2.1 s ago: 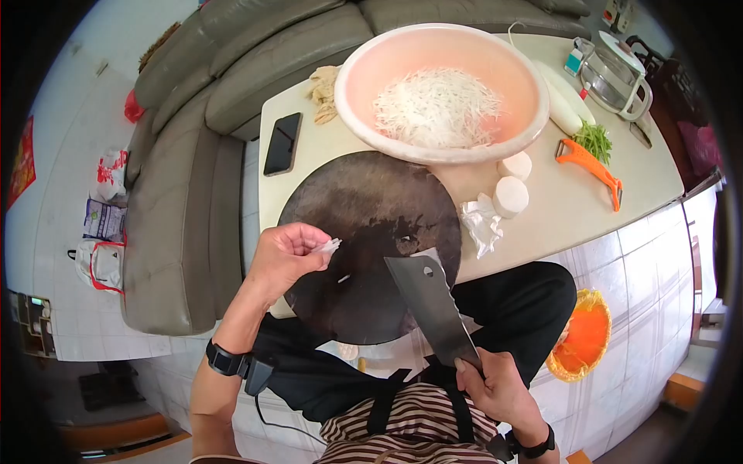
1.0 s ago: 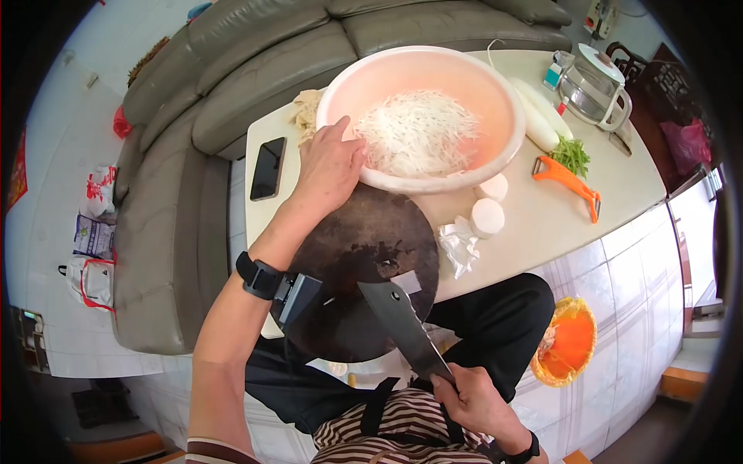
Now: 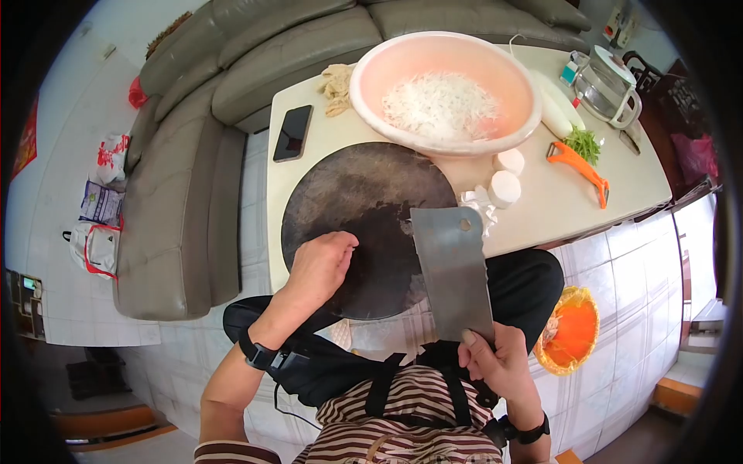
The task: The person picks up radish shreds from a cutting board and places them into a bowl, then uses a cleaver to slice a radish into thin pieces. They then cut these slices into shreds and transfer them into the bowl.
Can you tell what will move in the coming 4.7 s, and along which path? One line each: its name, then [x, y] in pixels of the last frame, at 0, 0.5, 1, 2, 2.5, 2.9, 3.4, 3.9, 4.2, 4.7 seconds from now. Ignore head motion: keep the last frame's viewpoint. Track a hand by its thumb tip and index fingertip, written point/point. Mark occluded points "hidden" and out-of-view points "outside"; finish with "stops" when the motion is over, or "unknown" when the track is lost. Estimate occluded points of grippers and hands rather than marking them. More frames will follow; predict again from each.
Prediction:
steel cleaver with black handle: [453, 274] [438, 270] [505, 259] [543, 247] [517, 264] [449, 263] [355, 280] [341, 305] [338, 303] [313, 285]
single radish shred: [363, 218] [378, 174] [395, 129] hidden hidden hidden hidden hidden hidden hidden
thin square radish slice: [429, 239] [429, 239] [429, 239] [429, 239] [428, 250] [339, 288] [332, 291] hidden hidden hidden
left hand: [348, 250]/[353, 239] [396, 268]/[409, 244] [403, 134]/[397, 120] [439, 202]/[438, 183] [424, 257]/[431, 237] [332, 291]/[329, 280] [322, 311]/[319, 295] [326, 317]/[328, 305] [325, 322]/[326, 314] [328, 316]/[330, 303]
right hand: [466, 336]/[466, 349] [453, 323]/[445, 334] [507, 310]/[495, 318] [536, 291]/[526, 292] [512, 309]/[502, 316] [453, 317]/[448, 331] [385, 323]/[390, 322] [390, 348]/[381, 321] [392, 344]/[382, 316] [369, 327]/[366, 313]

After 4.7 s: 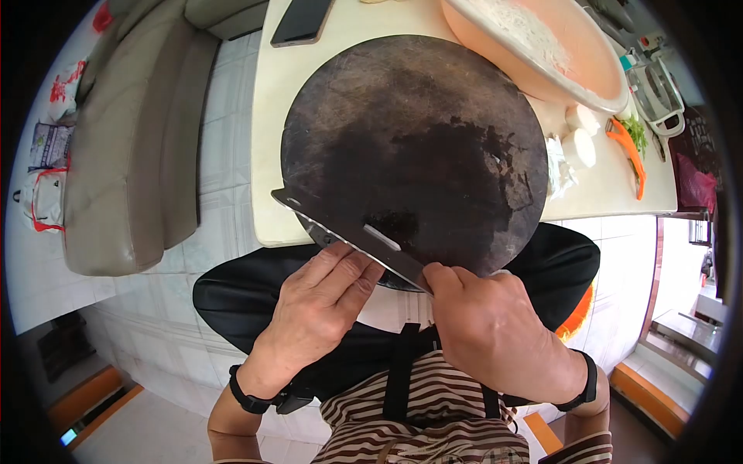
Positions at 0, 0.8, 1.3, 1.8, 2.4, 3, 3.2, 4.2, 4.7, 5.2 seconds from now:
steel cleaver with black handle: [348, 238] [342, 228] [334, 242] [343, 251] [347, 253] [348, 254] [330, 243] [347, 262] [337, 243] [327, 238]
left hand: [363, 287]/[372, 266] [363, 285]/[370, 268] [358, 293]/[364, 277] stops
right hand: [446, 312]/[448, 292] [441, 311]/[440, 288] [438, 310]/[424, 275] [446, 320]/[433, 288] [447, 323]/[434, 289] [445, 323]/[434, 295] [430, 312]/[420, 289] [445, 329]/[433, 298] [437, 317]/[424, 287] [415, 307]/[406, 279]

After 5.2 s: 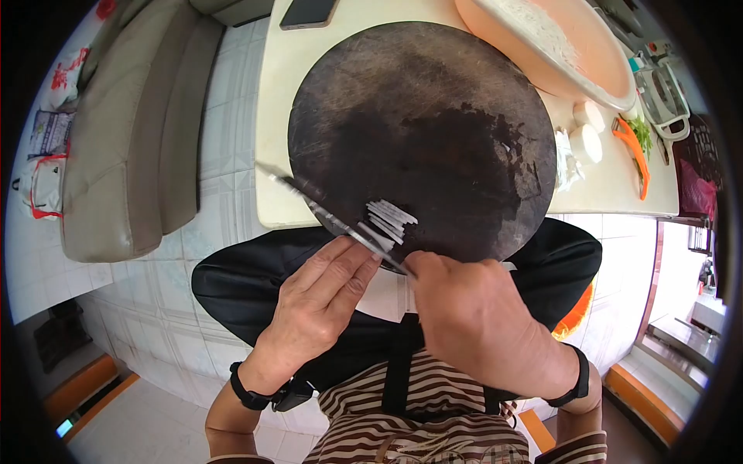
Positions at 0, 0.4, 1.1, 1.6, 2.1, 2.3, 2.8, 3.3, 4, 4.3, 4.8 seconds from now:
steel cleaver with black handle: [334, 218] [352, 241] [353, 239] [358, 225] [368, 222] [367, 204] [376, 201] [368, 236] [360, 256] [354, 253] [386, 180]
right hand: [423, 292]/[415, 263] [454, 324]/[452, 308] [456, 320]/[454, 306] [454, 304]/[457, 299] [451, 290]/[466, 293] [437, 271]/[457, 280] [448, 281]/[456, 282] [451, 306]/[454, 300] [459, 319]/[448, 293] [454, 329]/[453, 311] [446, 276]/[455, 274]

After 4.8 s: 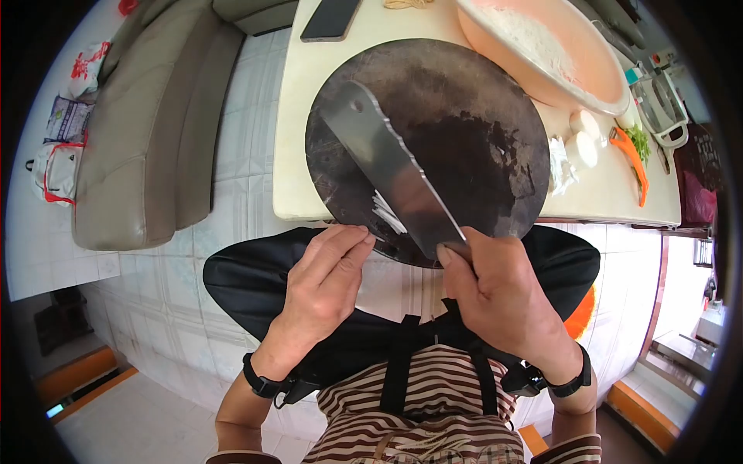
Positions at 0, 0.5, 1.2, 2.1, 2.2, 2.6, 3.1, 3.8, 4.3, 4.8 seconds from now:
steel cleaver with black handle: [389, 172] [400, 190] [464, 205] [400, 267] [402, 265] [461, 190] [566, 199] [601, 219] hidden hidden
bunch of thin radish strips: [387, 213] [387, 213] [387, 213] [350, 257] [351, 259] [341, 264] [310, 103] hidden hidden hidden
left hand: [354, 261]/[371, 240] [342, 209]/[369, 180] [311, 247]/[322, 225] [344, 250]/[342, 227] [344, 252]/[341, 228] [327, 254]/[334, 221] [312, 89]/[320, 64] [550, 56]/[557, 37] unknown
right hand: [440, 258]/[449, 256] [443, 258]/[444, 289] [500, 261]/[500, 287] [443, 334]/[453, 349] [444, 334]/[455, 350] [499, 268]/[500, 249] [571, 280]/[562, 285] [589, 270]/[594, 281] unknown

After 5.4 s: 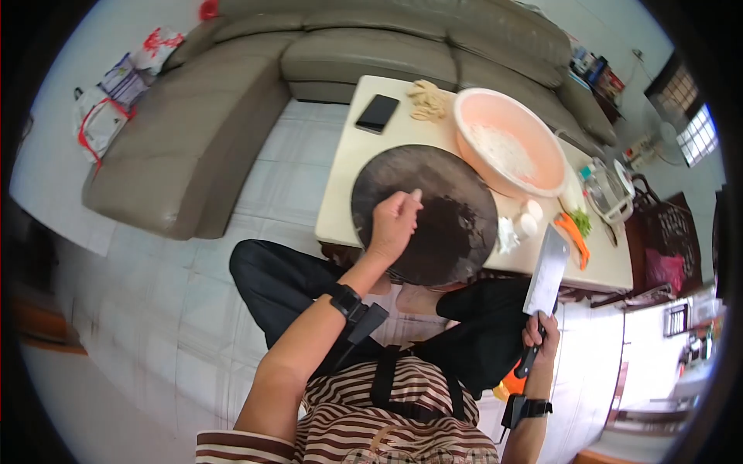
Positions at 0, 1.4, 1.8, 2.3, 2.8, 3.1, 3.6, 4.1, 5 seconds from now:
steel cleaver with black handle: [547, 271] [590, 240] [586, 243] [591, 248] [456, 229] [432, 225] [425, 218] stops
left hand: [418, 194]/[419, 212] [427, 198]/[424, 213] [420, 200]/[417, 216] [422, 203]/[419, 214] [375, 187]/[363, 171] [377, 189]/[367, 174] [387, 192]/[376, 176] [397, 190]/[386, 175] [398, 191]/[390, 177]
right hand: [543, 311]/[540, 319] [588, 260]/[585, 264] [584, 265]/[579, 271] [586, 271]/[582, 274] [463, 261]/[472, 232] [449, 260]/[450, 233] [456, 257]/[458, 232] [519, 251]/[520, 231] [522, 252]/[528, 235]

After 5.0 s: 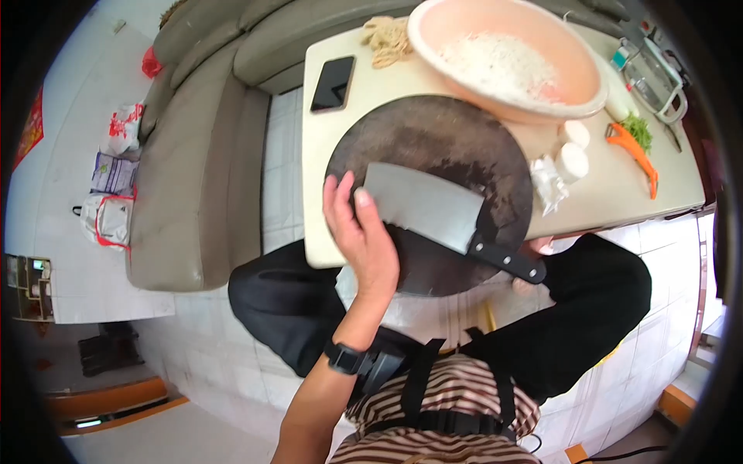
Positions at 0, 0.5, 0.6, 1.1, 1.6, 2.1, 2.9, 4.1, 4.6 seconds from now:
round peeled radish chunk: [571, 162] [571, 162] [571, 162] [571, 162] [568, 159] [567, 173] [472, 162] stops
round peeled radish chunk: [574, 135] [574, 135] [574, 135] [574, 135] [574, 135] [574, 135] [574, 135] [443, 247] [380, 280]
left hand: [359, 195]/[349, 176] [358, 195]/[348, 175] [359, 195]/[348, 175] [378, 198]/[360, 176] [381, 200]/[371, 183] [378, 200]/[372, 186] [379, 202]/[376, 188] [440, 277]/[413, 218] [382, 289]/[367, 256]
right hand: [567, 238]/[574, 198] [627, 224]/[635, 184] [640, 226]/[648, 185] [593, 183]/[606, 150] [560, 170]/[582, 144] [588, 152]/[555, 154] [520, 179]/[530, 148] [437, 278]/[444, 215] [468, 271]/[465, 219]

